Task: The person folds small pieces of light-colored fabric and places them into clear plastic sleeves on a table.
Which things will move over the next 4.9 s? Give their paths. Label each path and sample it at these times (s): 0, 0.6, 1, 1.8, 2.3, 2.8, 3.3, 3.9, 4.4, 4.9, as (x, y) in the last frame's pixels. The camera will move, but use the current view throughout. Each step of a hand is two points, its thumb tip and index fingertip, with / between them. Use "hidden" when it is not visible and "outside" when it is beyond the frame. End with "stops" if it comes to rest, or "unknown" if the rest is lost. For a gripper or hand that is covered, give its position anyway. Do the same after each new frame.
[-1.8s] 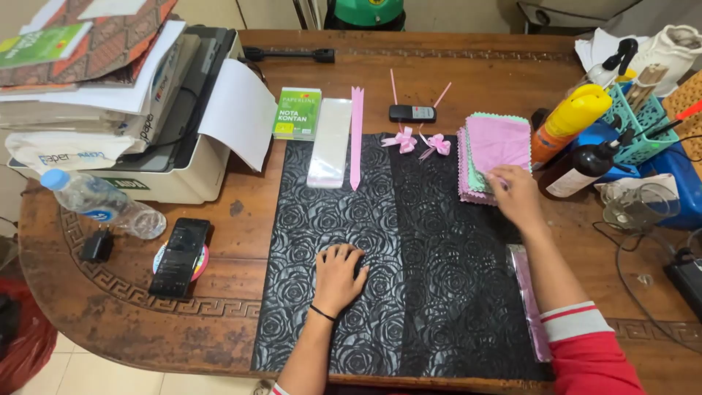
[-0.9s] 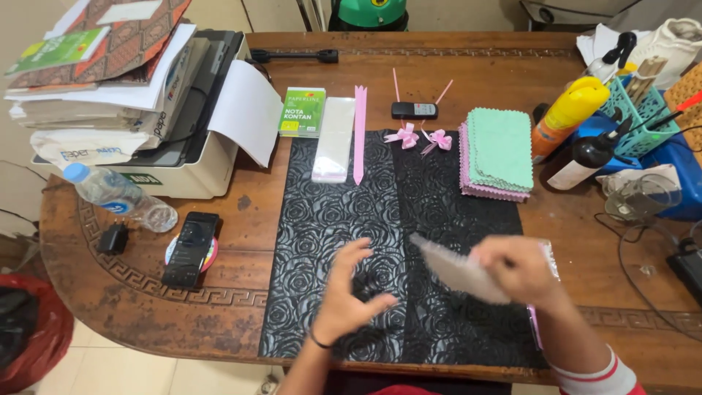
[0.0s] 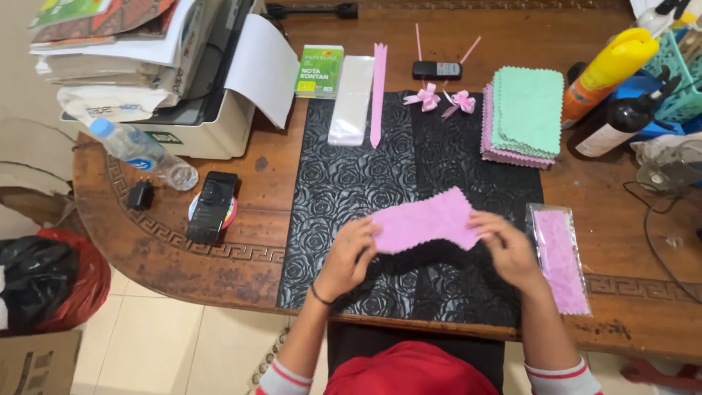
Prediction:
pink cloth with white back and zigzag edges: (426, 222) (417, 239) (417, 239) (418, 228) stops
left hand: (377, 247)/(372, 250) (353, 281)/(342, 258) (383, 278)/(383, 259) (386, 260)/(378, 247) (397, 257)/(385, 242) (383, 226)/(378, 220) (382, 216)/(374, 216) (379, 217)/(373, 207) (408, 263)/(405, 236) (354, 142)/(355, 132)
right hand: (484, 232)/(476, 235) (481, 275)/(482, 259) (459, 277)/(456, 259) (464, 242)/(464, 240) (466, 236)/(463, 232) (466, 228)/(464, 223) (462, 227)/(459, 217) (460, 229)/(454, 217) (452, 246)/(442, 239) (454, 256)/(444, 244)

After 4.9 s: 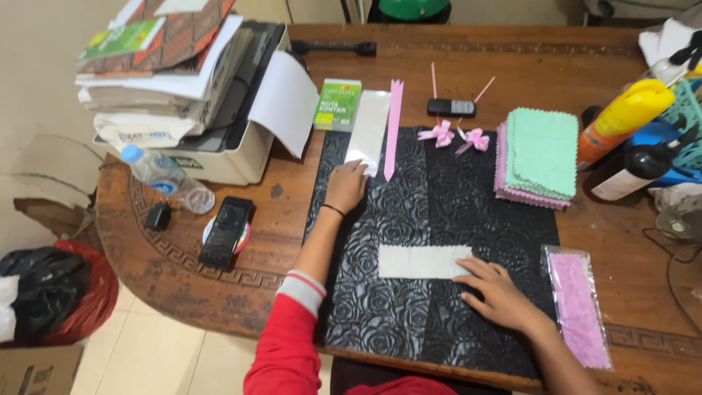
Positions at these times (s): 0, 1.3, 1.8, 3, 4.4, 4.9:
clear plastic sleeve: (367, 134) (383, 212) (434, 259) (434, 317) (437, 310) (473, 322)
left hand: (366, 176)/(367, 166) (391, 194)/(392, 196) (370, 217)/(434, 236) (437, 322)/(426, 287) (448, 348)/(447, 327) (433, 341)/(441, 318)
right hand: (463, 297)/(453, 283) (440, 257)/(437, 236) (458, 251)/(456, 241) (451, 315)/(455, 278) (446, 314)/(441, 302) (496, 298)/(497, 299)

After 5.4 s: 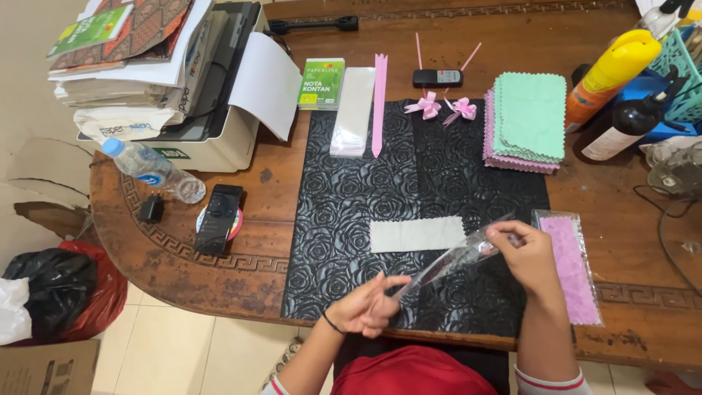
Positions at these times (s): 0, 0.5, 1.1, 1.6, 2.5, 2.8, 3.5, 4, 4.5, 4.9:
pink cloth with white back and zigzag edges: (417, 234) (417, 234) (417, 234) (417, 234) (418, 238) (419, 244) (423, 242) (447, 253) (453, 258) (459, 255)
clear plastic sleeve: (452, 260) (432, 268) (351, 247) (400, 282) (336, 262) (328, 273) (325, 270) (349, 267) (353, 261) (355, 256)
left hand: (380, 274)/(408, 282) (461, 312)/(417, 253) (363, 262)/(334, 236) (407, 303)/(409, 255) (365, 276)/(358, 235) (359, 279)/(354, 239) (357, 278)/(352, 239) (379, 283)/(383, 245) (392, 282)/(392, 240) (400, 268)/(397, 250)
right hand: (489, 232)/(487, 230) (448, 265)/(448, 265) (448, 254)/(443, 240) (428, 292)/(419, 278) (402, 263)/(392, 239) (400, 264)/(393, 228) (408, 256)/(402, 248) (439, 267)/(432, 263) (435, 273)/(431, 269) (441, 274)/(436, 262)

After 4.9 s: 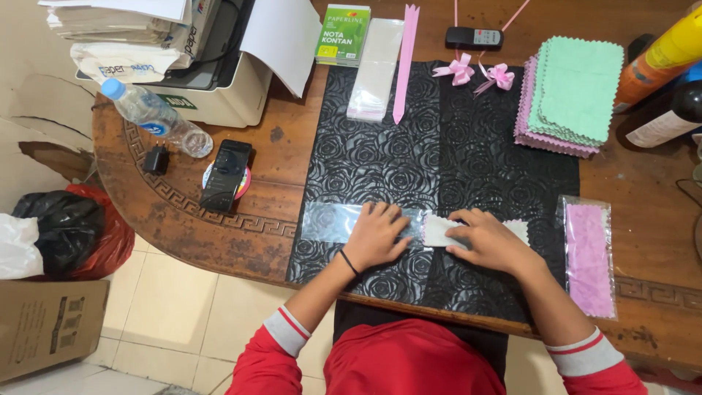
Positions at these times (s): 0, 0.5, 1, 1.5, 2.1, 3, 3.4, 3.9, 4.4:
clear plastic sleeve: (363, 224) (363, 226) (363, 222) (367, 225) (366, 223) (364, 222) (361, 222) (363, 209) (358, 222)
left hand: (409, 240)/(407, 222) (418, 236)/(413, 231) (414, 234)/(412, 232) (417, 235)/(415, 232) (418, 234)/(416, 231) (406, 250)/(420, 237) (402, 243)/(409, 230) (407, 239)/(407, 234) (408, 252)/(412, 213)
right hand: (450, 250)/(447, 238) (449, 245)/(444, 240) (448, 249)/(448, 250) (436, 253)/(434, 239) (439, 253)/(426, 244) (430, 244)/(425, 235) (428, 244)/(422, 233) (427, 239)/(421, 232) (420, 241)/(426, 227)

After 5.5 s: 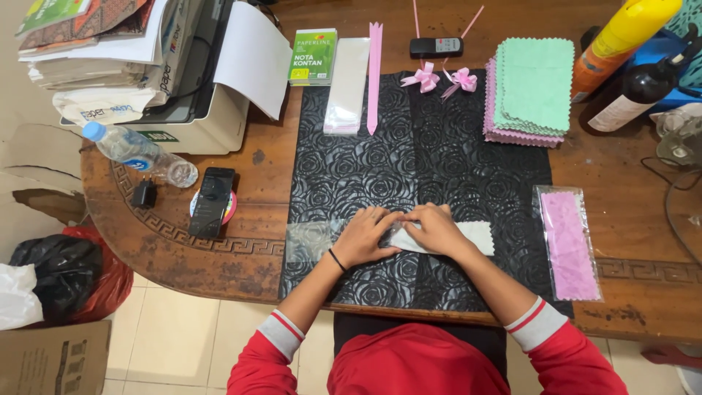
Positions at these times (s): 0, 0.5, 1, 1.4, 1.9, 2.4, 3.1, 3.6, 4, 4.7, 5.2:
pink cloth with white back and zigzag edges: (441, 237) (432, 231) (428, 228) (423, 225) (412, 231) (400, 227) (396, 232) (394, 233) (400, 237) (394, 239) (400, 237)
clear plastic sleeve: (347, 237) (346, 235) (345, 235) (345, 233) (346, 235) (345, 235) (349, 235) (349, 237) (365, 239) (379, 238) (389, 236)
left hand: (399, 251)/(402, 213) (387, 252)/(398, 210) (380, 250)/(397, 209) (382, 245)/(397, 204) (387, 244)/(401, 205) (378, 248)/(389, 202) (385, 256)/(398, 205) (382, 246)/(397, 207) (401, 250)/(414, 211) (424, 250)/(423, 208) (434, 244)/(426, 205)
right hand: (405, 224)/(400, 221) (397, 229)/(401, 226) (407, 233)/(399, 229) (397, 233)/(393, 233) (416, 251)/(412, 220) (423, 233)/(413, 226) (410, 243)/(408, 231) (422, 236)/(412, 223) (416, 246)/(414, 232) (430, 237)/(430, 227) (435, 233)/(438, 224)

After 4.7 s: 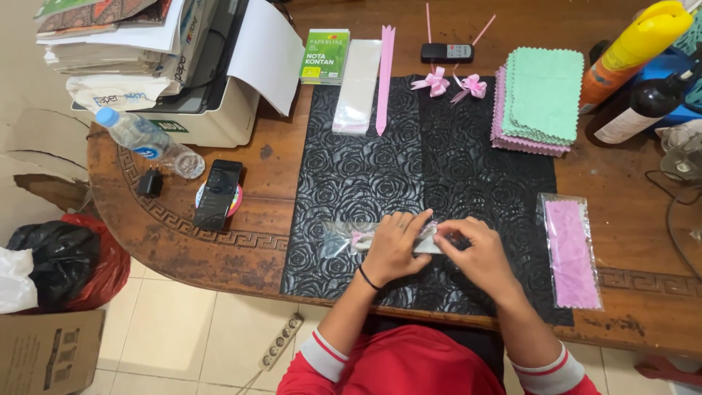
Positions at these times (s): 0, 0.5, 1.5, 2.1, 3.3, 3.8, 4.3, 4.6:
pink cloth with white back and zigzag edges: (399, 239) (406, 237) (443, 238) (448, 243) (387, 198) (437, 252) (439, 261) (403, 220)
clear plastic sleeve: (385, 238) (395, 236) (436, 242) (444, 246) (388, 203) (434, 255) (438, 261) (401, 220)
left hand: (428, 251)/(430, 210) (439, 246)/(434, 206) (415, 265)/(417, 236) (431, 264)/(438, 246) (413, 204)/(409, 200) (436, 264)/(435, 243) (445, 267)/(445, 253) (406, 212)/(396, 204)
right hand: (436, 238)/(437, 229) (442, 235)/(445, 226) (475, 214)/(472, 212) (471, 220)/(465, 218) (430, 267)/(421, 257) (470, 212)/(462, 206) (457, 228)/(450, 226) (454, 229)/(454, 205)

